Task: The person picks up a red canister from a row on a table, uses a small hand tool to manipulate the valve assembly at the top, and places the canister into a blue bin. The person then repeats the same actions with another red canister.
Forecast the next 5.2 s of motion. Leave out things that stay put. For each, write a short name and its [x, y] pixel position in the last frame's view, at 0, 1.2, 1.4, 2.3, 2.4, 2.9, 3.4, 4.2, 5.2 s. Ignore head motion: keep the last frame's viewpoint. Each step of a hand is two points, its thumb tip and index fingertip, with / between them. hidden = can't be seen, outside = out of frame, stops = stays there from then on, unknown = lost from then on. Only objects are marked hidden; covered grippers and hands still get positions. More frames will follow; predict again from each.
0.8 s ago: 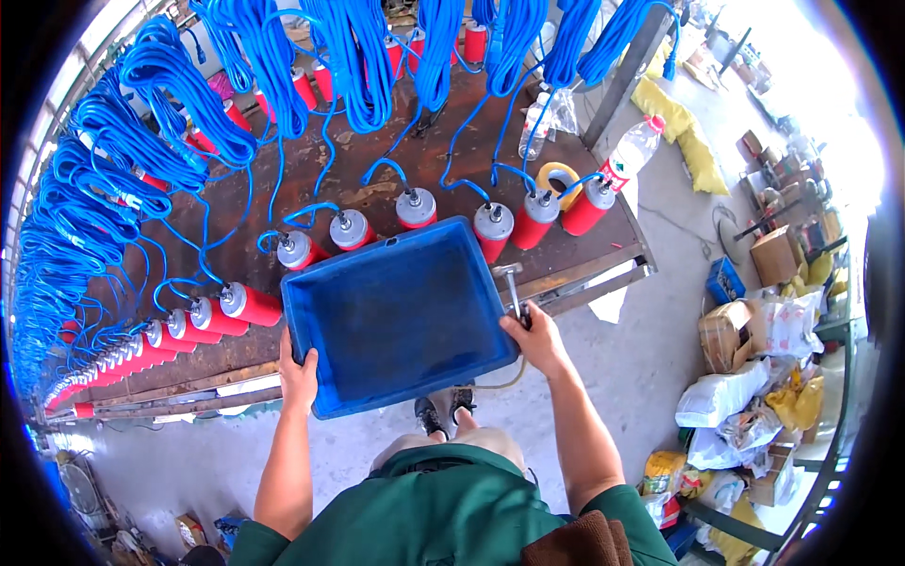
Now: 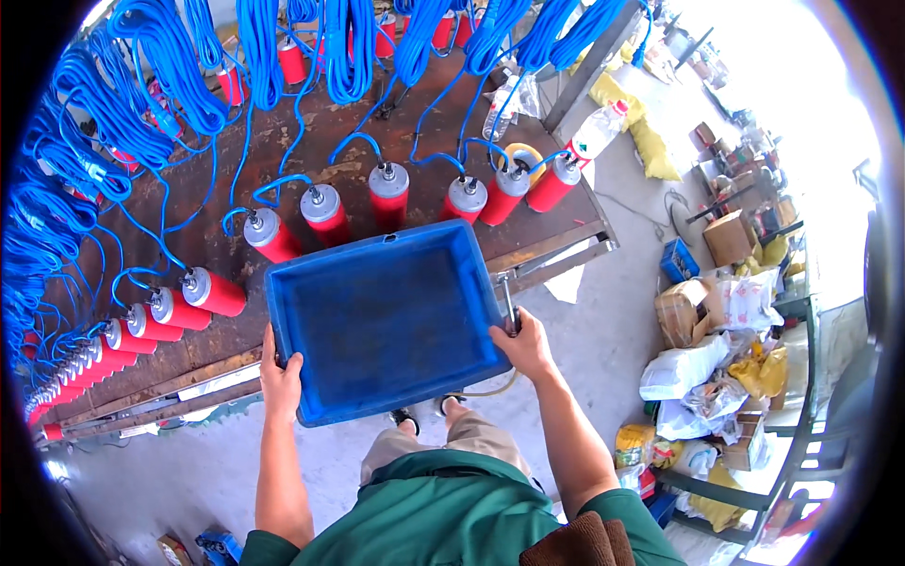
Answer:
blue plastic bin: [386, 324] [561, 265] [570, 259] [566, 244] stops
small metal hand tool with hose: [509, 304] [634, 238] [640, 230] [635, 220] [634, 219] [627, 213] [593, 209] hidden [581, 195]
left hand: [294, 351]/[272, 321] [491, 305]/[463, 276] [504, 297]/[476, 269] [492, 278]/[470, 246] [488, 277]/[466, 247] [490, 265]/[459, 237] [487, 302]/[452, 279] [420, 421]/[400, 417] [449, 441]/[435, 441]
right hand: [492, 330]/[511, 332] [625, 259]/[633, 261] [630, 252]/[639, 253] [624, 238]/[630, 242] [622, 237]/[629, 241] [619, 224]/[622, 235] [596, 216]/[593, 219] [771, 194]/[776, 193] [583, 200]/[580, 195]

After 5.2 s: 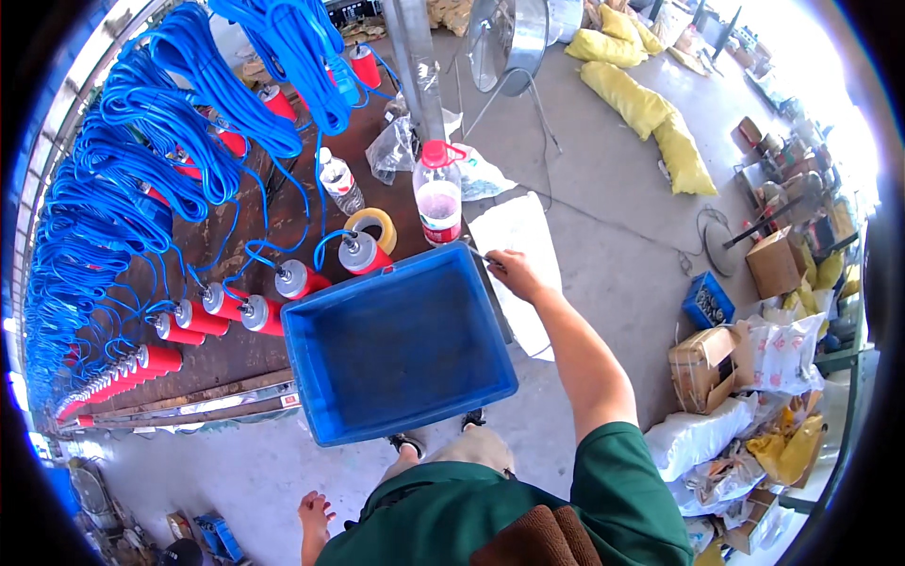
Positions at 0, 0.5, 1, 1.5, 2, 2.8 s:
small metal hand tool with hose: [489, 260] [481, 269] [476, 284] [491, 288] [493, 295] [580, 328]
left hand: [320, 494]/[317, 490] [322, 481]/[319, 477] [319, 470]/[316, 465] [317, 474]/[314, 468] [321, 469]/[318, 464] [204, 361]/[190, 362]
right hand: [491, 267]/[489, 260] [488, 278]/[483, 267] [478, 291]/[479, 285] [486, 285]/[497, 290] [493, 302]/[505, 302] [574, 331]/[571, 328]

